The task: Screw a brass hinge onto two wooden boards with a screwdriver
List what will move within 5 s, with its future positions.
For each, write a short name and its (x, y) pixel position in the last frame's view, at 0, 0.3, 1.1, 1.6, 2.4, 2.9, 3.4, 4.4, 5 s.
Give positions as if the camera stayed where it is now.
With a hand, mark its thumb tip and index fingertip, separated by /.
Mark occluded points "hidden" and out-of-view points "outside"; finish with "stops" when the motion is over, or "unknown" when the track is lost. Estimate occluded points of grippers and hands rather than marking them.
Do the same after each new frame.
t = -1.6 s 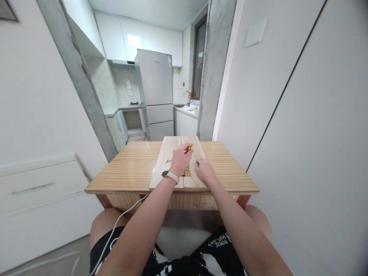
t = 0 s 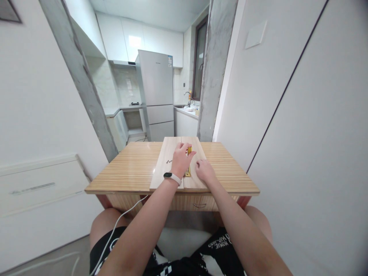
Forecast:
left hand: (194, 152)/(193, 147) (190, 151)/(191, 147) (193, 152)/(193, 148) (190, 150)/(191, 145) (191, 152)/(191, 146) (192, 153)/(193, 147) (193, 154)/(191, 147) (176, 171)/(173, 160) (176, 170)/(172, 160)
right hand: (197, 164)/(196, 166) (197, 164)/(196, 166) (197, 164)/(196, 166) (197, 164)/(196, 165) (197, 164)/(196, 165) (197, 164)/(196, 166) (195, 145)/(192, 147) (187, 136)/(190, 149) (180, 142)/(181, 150)

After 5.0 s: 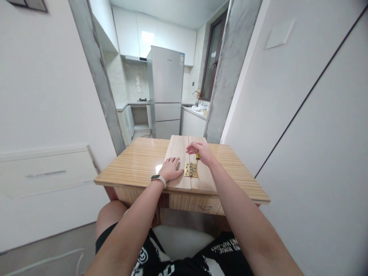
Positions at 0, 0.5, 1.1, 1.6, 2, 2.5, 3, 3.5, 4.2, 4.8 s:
yellow and black screwdriver: (198, 157) (196, 159) (195, 157) (197, 160) (198, 156) (197, 158) (196, 157) (198, 158) (207, 158) (212, 167)
right hand: (191, 141)/(191, 150) (195, 135)/(195, 149) (190, 142)/(194, 152) (199, 136)/(197, 148) (192, 141)/(192, 145) (198, 135)/(199, 148) (192, 139)/(192, 146) (198, 136)/(200, 148) (208, 135)/(208, 150) (213, 144)/(212, 160)

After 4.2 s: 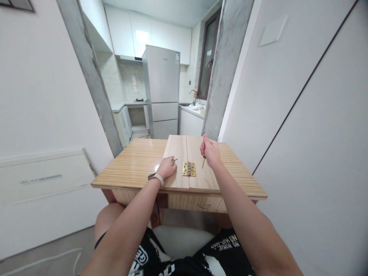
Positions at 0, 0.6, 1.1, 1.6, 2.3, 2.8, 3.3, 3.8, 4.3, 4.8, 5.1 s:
yellow and black screwdriver: (204, 157) (209, 166) (211, 166) (210, 167) (210, 167) (210, 167) (193, 159) (188, 158) (188, 158) (187, 158) (186, 155)
small dark screw: (175, 160) (176, 160) (184, 167) (185, 170) stops
left hand: (175, 165)/(175, 158) (173, 161)/(174, 162) (182, 169)/(185, 170) (183, 171)/(186, 174) (185, 170)/(187, 174) (184, 173)/(188, 172) stops
right hand: (204, 134)/(205, 149) (210, 143)/(210, 159) (211, 145)/(211, 159) (211, 145)/(211, 159) (210, 145)/(211, 159) (210, 145)/(210, 160) (198, 136)/(197, 150) (190, 135)/(191, 149) (188, 135)/(191, 148) (186, 137)/(189, 149) (185, 143)/(185, 148)

